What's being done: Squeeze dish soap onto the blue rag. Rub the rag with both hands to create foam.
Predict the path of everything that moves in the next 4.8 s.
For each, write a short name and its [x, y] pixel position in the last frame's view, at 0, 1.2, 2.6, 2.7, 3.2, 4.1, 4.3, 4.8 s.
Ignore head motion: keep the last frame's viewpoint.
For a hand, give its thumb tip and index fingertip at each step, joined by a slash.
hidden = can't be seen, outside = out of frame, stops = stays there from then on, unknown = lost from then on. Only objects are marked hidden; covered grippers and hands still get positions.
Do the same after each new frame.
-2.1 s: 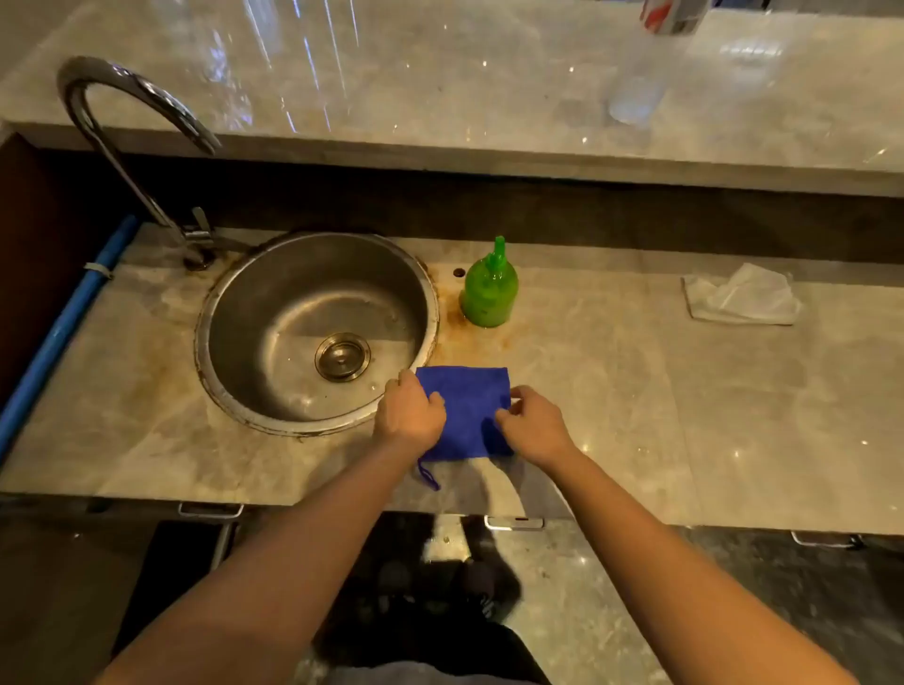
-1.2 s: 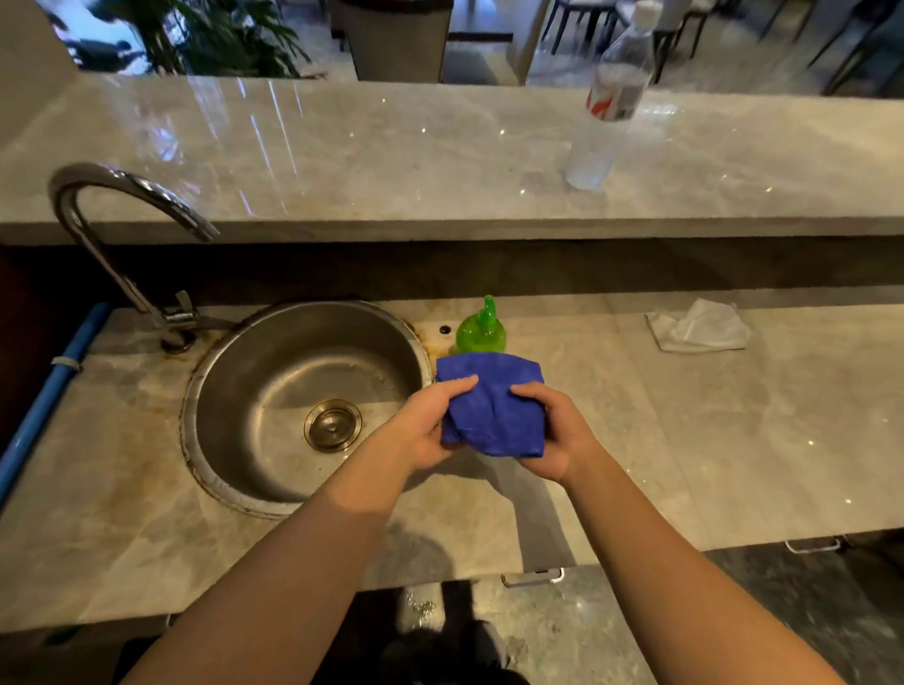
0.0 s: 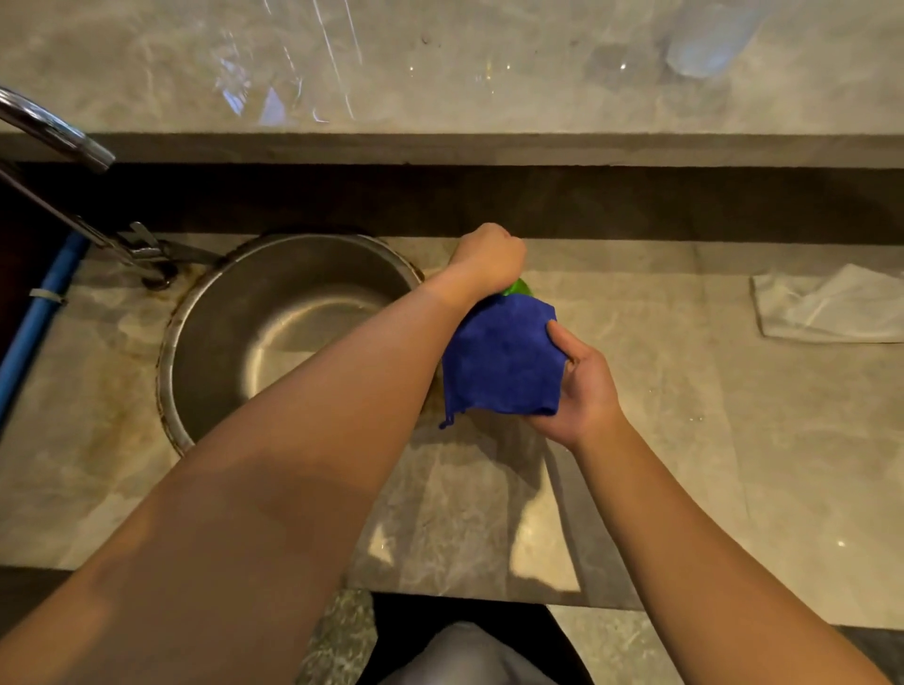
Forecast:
blue rag: [503, 356] [441, 324] outside outside outside outside outside outside
left hand: [507, 250]/[514, 265] [351, 245]/[440, 279] outside outside outside outside outside unknown
right hand: [536, 323]/[505, 321] [481, 269]/[431, 269] outside outside outside outside outside outside

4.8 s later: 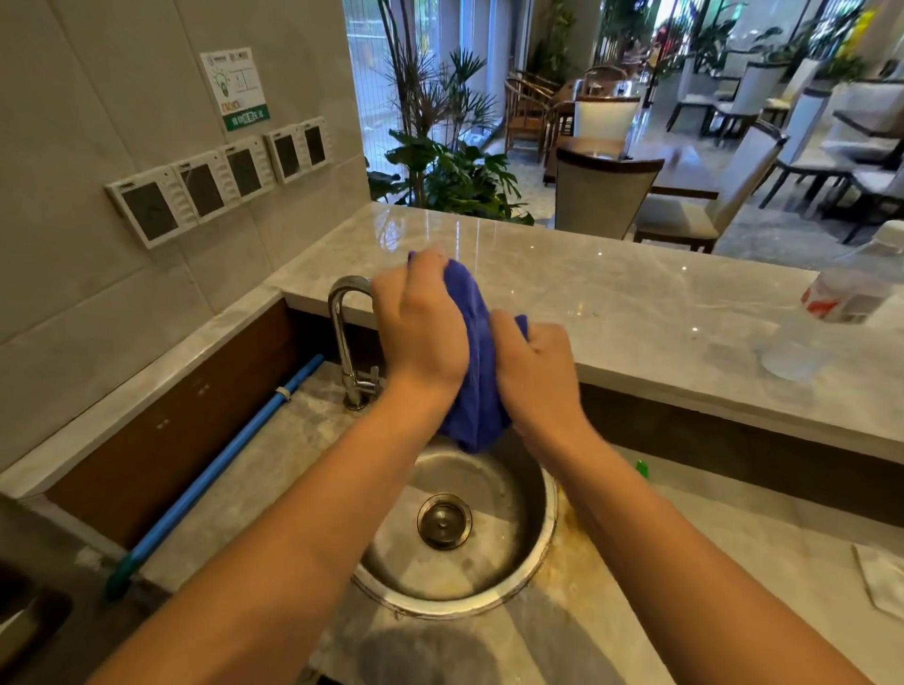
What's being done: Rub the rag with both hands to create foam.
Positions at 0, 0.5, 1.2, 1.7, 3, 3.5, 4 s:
blue rag: [477, 360] [507, 378] [501, 348] [468, 364] [522, 408] [522, 419] [358, 390]
left hand: [437, 249]/[437, 298] [461, 291]/[487, 318] [449, 260]/[474, 315] [439, 242]/[443, 298] [483, 309]/[515, 363] [494, 348]/[511, 409] [355, 291]/[356, 325]
right hand: [490, 314]/[483, 358] [526, 294]/[517, 334] [503, 251]/[494, 306] [483, 287]/[472, 341] [535, 360]/[519, 398] [529, 339]/[525, 379] [373, 337]/[358, 379]

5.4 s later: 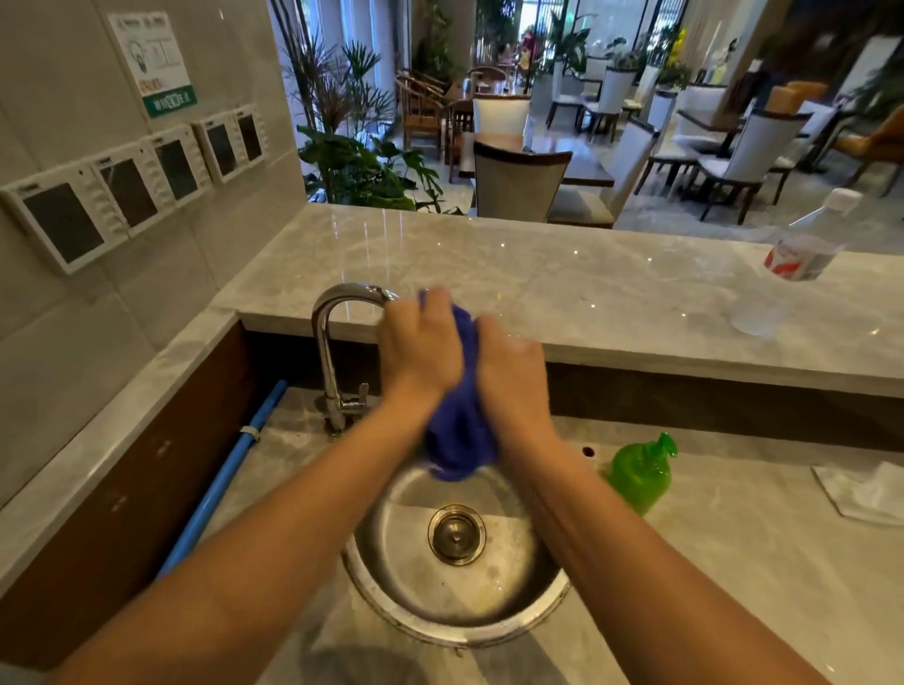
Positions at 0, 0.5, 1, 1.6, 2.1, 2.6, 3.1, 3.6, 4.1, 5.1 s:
blue rag: [460, 403] [528, 399] [509, 404] [535, 408] [500, 420] [459, 354] [508, 335] [593, 282] [577, 302] [496, 389]
left hand: [438, 288]/[449, 336] [491, 303]/[495, 372] [477, 284]/[491, 343] [488, 309]/[503, 371] [471, 305]/[491, 357] [436, 238]/[469, 246] [500, 184]/[524, 245] [573, 121]/[587, 209] [555, 144]/[559, 230] [437, 310]/[459, 334]
right hand: [472, 321]/[451, 349] [523, 268]/[509, 298] [512, 285]/[500, 312] [522, 293]/[499, 312] [501, 317]/[487, 350] [494, 296]/[481, 337] [528, 219]/[496, 252] [600, 123]/[567, 149] [577, 183]/[544, 177] [526, 332]/[478, 339]

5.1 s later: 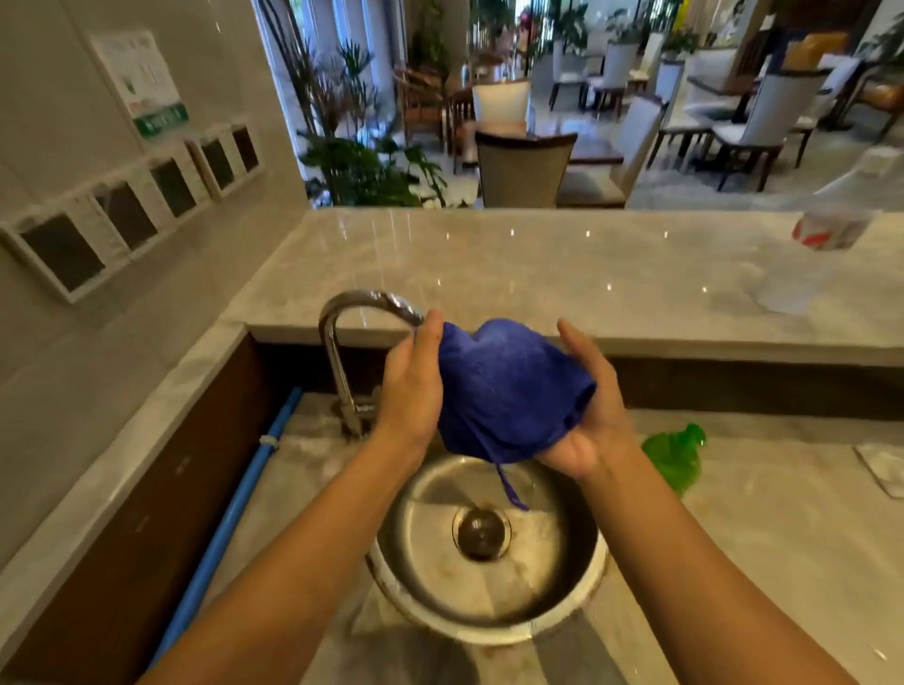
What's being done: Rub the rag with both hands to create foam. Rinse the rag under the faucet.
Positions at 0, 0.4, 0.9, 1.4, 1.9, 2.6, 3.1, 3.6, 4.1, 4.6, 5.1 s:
blue rag: [508, 390] [469, 512] [458, 444] [449, 439] [448, 426] [448, 404] [450, 408] [461, 413] [449, 416] [443, 413] [459, 411]
left hand: [441, 310]/[467, 333] [406, 458]/[416, 479] [388, 392]/[378, 369] [380, 392]/[384, 390] [386, 390]/[385, 390] [410, 360]/[420, 371] [435, 365]/[449, 373] [455, 368]/[464, 384] [432, 357]/[444, 362] [431, 360]/[441, 367] [439, 372]/[454, 382]
right hand: [537, 328]/[487, 337] [483, 486]/[461, 480] [470, 427]/[454, 423] [460, 421]/[444, 418] [459, 406]/[445, 403] [454, 368]/[447, 367] [446, 358]/[439, 385] [458, 353]/[452, 377] [450, 372]/[439, 390] [438, 360]/[435, 392] [449, 356]/[447, 376]

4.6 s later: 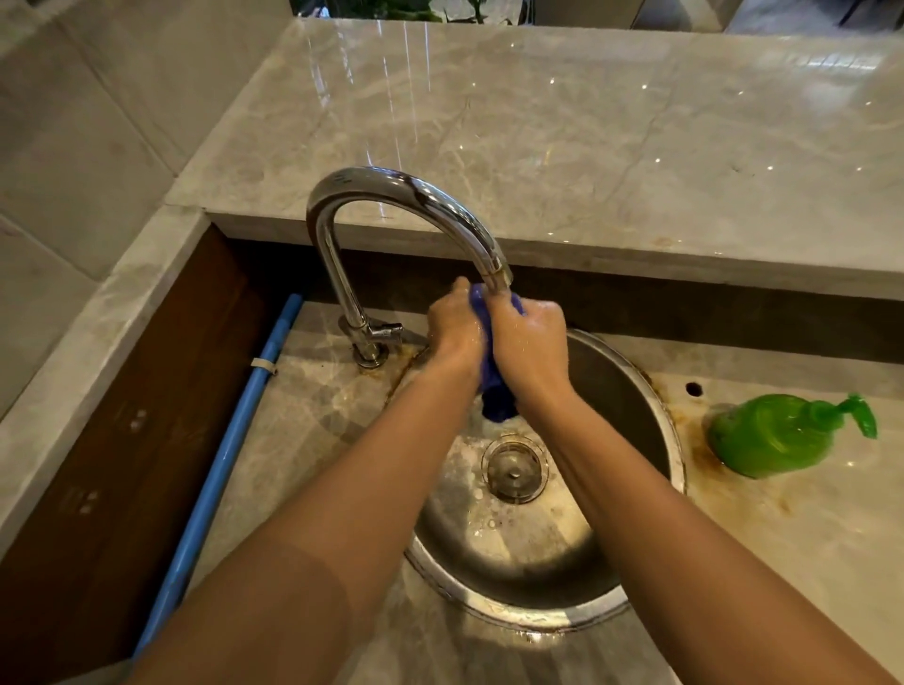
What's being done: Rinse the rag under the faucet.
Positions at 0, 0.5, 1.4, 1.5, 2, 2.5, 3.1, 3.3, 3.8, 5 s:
blue rag: [492, 364] [515, 363] [498, 358] [499, 364] [511, 381] [498, 371] [516, 388] [492, 362] [500, 369] [499, 346]
left hand: [476, 284]/[491, 297] [487, 304]/[509, 322] [483, 249]/[484, 294] [470, 257]/[483, 282] [494, 311]/[517, 321] [479, 290]/[494, 310] [487, 308]/[507, 325] [464, 294]/[469, 301] [467, 290]/[473, 298] [455, 301]/[489, 323]
right hand: [490, 289]/[483, 337] [503, 281]/[502, 315] [503, 295]/[477, 311] [505, 285]/[484, 306] [506, 286]/[495, 316] [487, 313]/[475, 328] [502, 302]/[492, 330] [492, 300]/[480, 313] [497, 305]/[483, 317] [516, 310]/[497, 325]

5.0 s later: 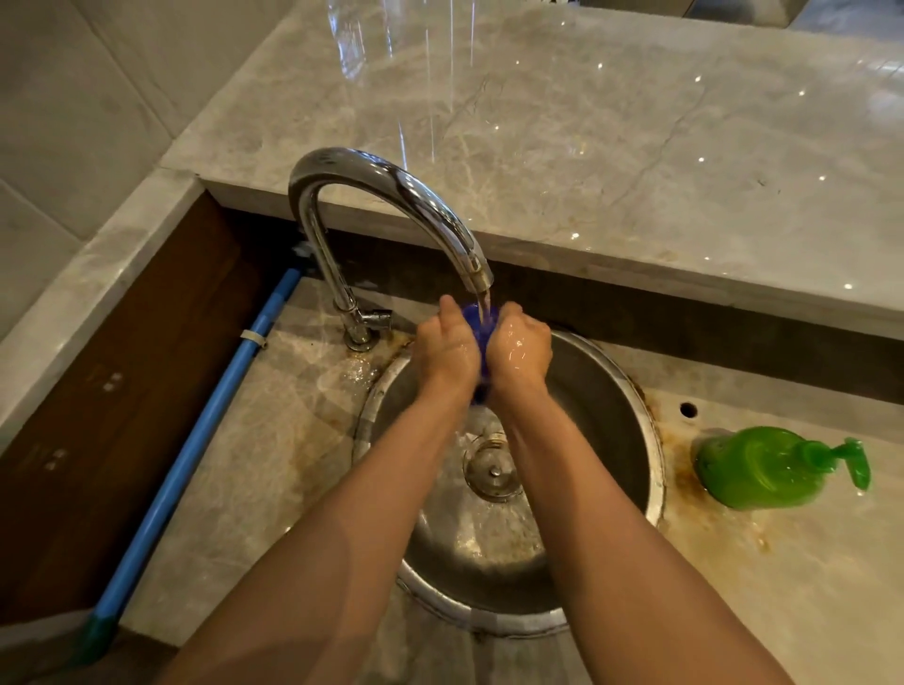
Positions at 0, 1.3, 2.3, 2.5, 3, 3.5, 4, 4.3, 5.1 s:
blue rag: [482, 346] [446, 368] [463, 345] [487, 374] [488, 371] [486, 363] [483, 349] [491, 359] [489, 382]
left hand: [441, 295]/[473, 321] [451, 301]/[472, 315] [456, 284]/[474, 297] [473, 304]/[495, 317] [475, 302]/[496, 311] [481, 300]/[506, 312] [467, 299]/[485, 304] [478, 308]/[491, 313] [466, 314]/[481, 325]
right hand: [504, 310]/[482, 324] [448, 308]/[439, 338] [460, 300]/[457, 314] [487, 290]/[471, 310] [486, 286]/[476, 316] [486, 275]/[480, 297] [498, 297]/[490, 305] [497, 286]/[483, 313] [488, 291]/[474, 322]

